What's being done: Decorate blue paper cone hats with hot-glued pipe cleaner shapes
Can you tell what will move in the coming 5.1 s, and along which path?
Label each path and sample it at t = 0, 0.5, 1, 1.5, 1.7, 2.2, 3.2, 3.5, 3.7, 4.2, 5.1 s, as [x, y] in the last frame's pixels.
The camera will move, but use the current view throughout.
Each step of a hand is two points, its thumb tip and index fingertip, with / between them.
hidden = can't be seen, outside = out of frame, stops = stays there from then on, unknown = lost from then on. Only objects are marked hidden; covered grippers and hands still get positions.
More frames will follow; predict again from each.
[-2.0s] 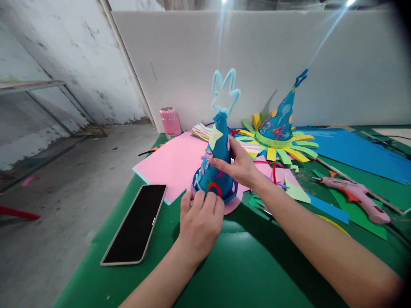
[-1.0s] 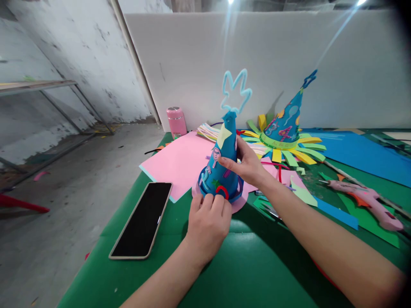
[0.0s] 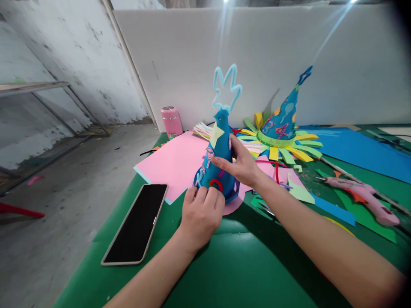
left hand: [219, 195]/[218, 198] [217, 191]/[215, 197] [215, 192]/[216, 194] [215, 193]/[217, 197] [214, 192]/[215, 196] [216, 197]/[213, 197] [208, 195]/[200, 201] [210, 195]/[199, 198] stops
right hand: [213, 159]/[217, 141] [213, 158]/[217, 135] [213, 158]/[217, 136] [213, 158]/[217, 135] [213, 158]/[217, 135] [212, 158]/[217, 136] [220, 185]/[228, 140] [216, 185]/[224, 141] [214, 184]/[225, 141] [213, 183]/[221, 143] [213, 182]/[220, 143]

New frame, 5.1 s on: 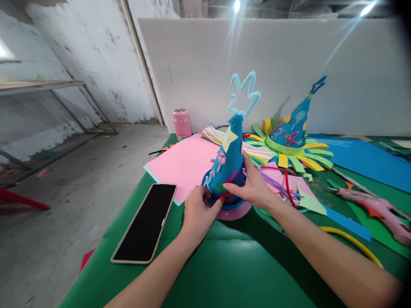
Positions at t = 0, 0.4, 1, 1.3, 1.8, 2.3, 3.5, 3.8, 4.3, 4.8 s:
left hand: [220, 198]/[210, 200] [221, 198]/[210, 200] [220, 197]/[209, 199] [222, 199]/[210, 198] [223, 198]/[211, 196] [224, 198]/[212, 197] [217, 195]/[210, 197] [217, 195]/[210, 196] [212, 192]/[208, 190] [241, 164]/[219, 140]
right hand: [225, 185]/[235, 147] [227, 185]/[235, 145] [228, 185]/[237, 145] [231, 190]/[239, 145] [230, 190]/[239, 145] [224, 184]/[239, 144] [231, 200]/[242, 152] [229, 186]/[239, 150] [239, 175]/[239, 151] [248, 180]/[245, 158]

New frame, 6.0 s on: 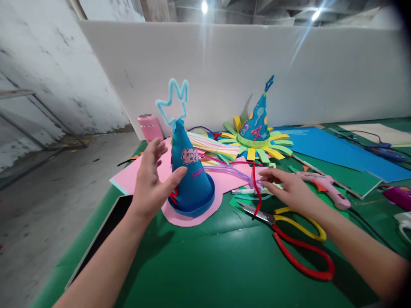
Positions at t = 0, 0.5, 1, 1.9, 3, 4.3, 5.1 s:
purple pipe cleaner: [234, 173] [227, 170] [222, 166] [245, 126] [238, 164] [283, 219] [247, 235]
left hand: [183, 168]/[167, 143] [239, 221]/[243, 221] [240, 234]/[245, 229] [239, 230]/[243, 224] [235, 226]/[239, 232] [234, 217]/[238, 229] [211, 206]/[216, 213]
right hand: [265, 183]/[258, 177] [245, 183]/[241, 181] [239, 172]/[237, 173] [254, 144]/[252, 145] [259, 168]/[259, 170] unknown

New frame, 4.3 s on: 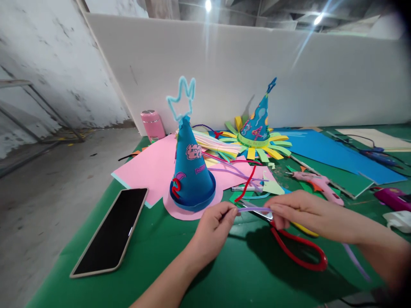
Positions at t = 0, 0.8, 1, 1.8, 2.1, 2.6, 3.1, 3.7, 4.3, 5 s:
purple pipe cleaner: [283, 212] [249, 227] [238, 233] [217, 238] [222, 212] [218, 230] [221, 234] [217, 237] [224, 236] [221, 237]
left hand: [236, 210]/[239, 222] [214, 200]/[218, 207] [217, 206]/[220, 216] [223, 197]/[225, 210] [226, 199]/[222, 215] [218, 201]/[227, 213] [220, 204]/[223, 218] [227, 209]/[229, 216] [226, 212]/[228, 217] [219, 215]/[223, 227]

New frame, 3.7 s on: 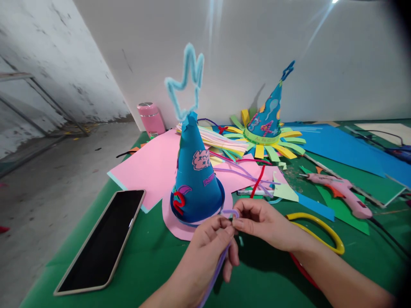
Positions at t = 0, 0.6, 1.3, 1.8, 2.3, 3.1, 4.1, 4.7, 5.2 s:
purple pipe cleaner: [222, 259] [231, 258] [227, 260] [223, 267] [232, 246] [222, 262] [261, 269] [258, 259] [258, 272]
left hand: [234, 223]/[236, 230] [232, 225]/[235, 231] [224, 229]/[229, 245] [225, 226]/[231, 238] [228, 226]/[233, 234] [235, 209]/[239, 219] [244, 216]/[243, 228] [232, 214]/[230, 222] [232, 219]/[227, 228]
right hand: [234, 223]/[236, 225] [234, 216]/[239, 227] [231, 223]/[239, 234] [229, 222]/[237, 234] [235, 220]/[242, 230] [238, 207]/[247, 219] [243, 200]/[251, 214] [238, 206]/[244, 222] [234, 241]/[249, 252]

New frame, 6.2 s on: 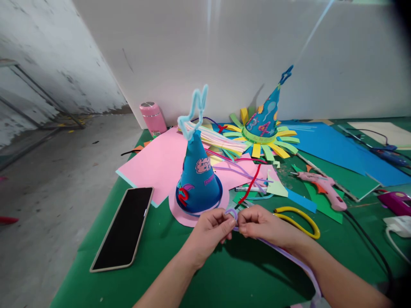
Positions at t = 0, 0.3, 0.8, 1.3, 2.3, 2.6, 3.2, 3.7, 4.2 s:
purple pipe cleaner: [273, 246] [265, 254] [237, 256] [210, 257] [217, 245] [218, 247] [212, 251] [207, 254] [229, 216]
left hand: [236, 219]/[233, 230] [233, 217]/[228, 228] [228, 212]/[220, 223] [229, 209]/[221, 220] [232, 212]/[228, 221] [235, 219]/[233, 227] [232, 219]/[231, 226] [233, 222]/[229, 226] [236, 225]/[233, 234]
right hand: [242, 232]/[248, 237] [235, 233]/[244, 238] [231, 217]/[236, 229] [231, 216]/[233, 227] [236, 210]/[236, 219] [234, 209]/[239, 220] [234, 220]/[235, 228] [235, 225]/[234, 229] [236, 219]/[241, 228]

